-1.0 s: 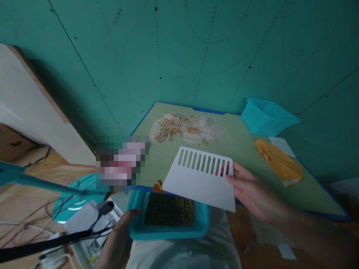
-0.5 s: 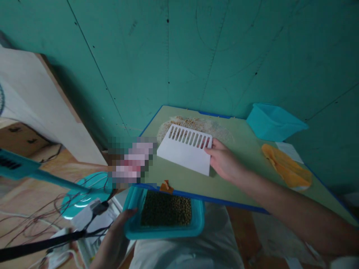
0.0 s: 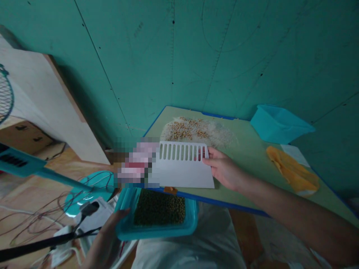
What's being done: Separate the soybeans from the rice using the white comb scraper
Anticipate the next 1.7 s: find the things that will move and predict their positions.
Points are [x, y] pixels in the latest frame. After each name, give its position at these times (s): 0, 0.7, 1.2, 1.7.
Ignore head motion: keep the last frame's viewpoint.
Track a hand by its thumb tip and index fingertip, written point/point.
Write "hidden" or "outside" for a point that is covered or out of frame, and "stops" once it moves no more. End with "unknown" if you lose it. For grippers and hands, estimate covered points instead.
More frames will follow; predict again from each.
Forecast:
white comb scraper: [182, 165] [226, 136] [234, 138] [228, 148]
teal tray of beans: [158, 212] [183, 221] [192, 221] [194, 220]
left hand: [135, 207]/[133, 210] [157, 209]/[160, 201] [166, 210]/[167, 204] [169, 205]/[170, 200]
right hand: [201, 161]/[199, 152] [243, 139]/[246, 132] [251, 139]/[252, 135] [245, 144]/[245, 138]

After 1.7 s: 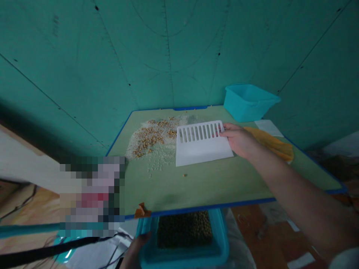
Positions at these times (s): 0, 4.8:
white comb scraper: [203, 143] [215, 132]
right hand: [218, 135]/[216, 129] [231, 124]/[232, 120]

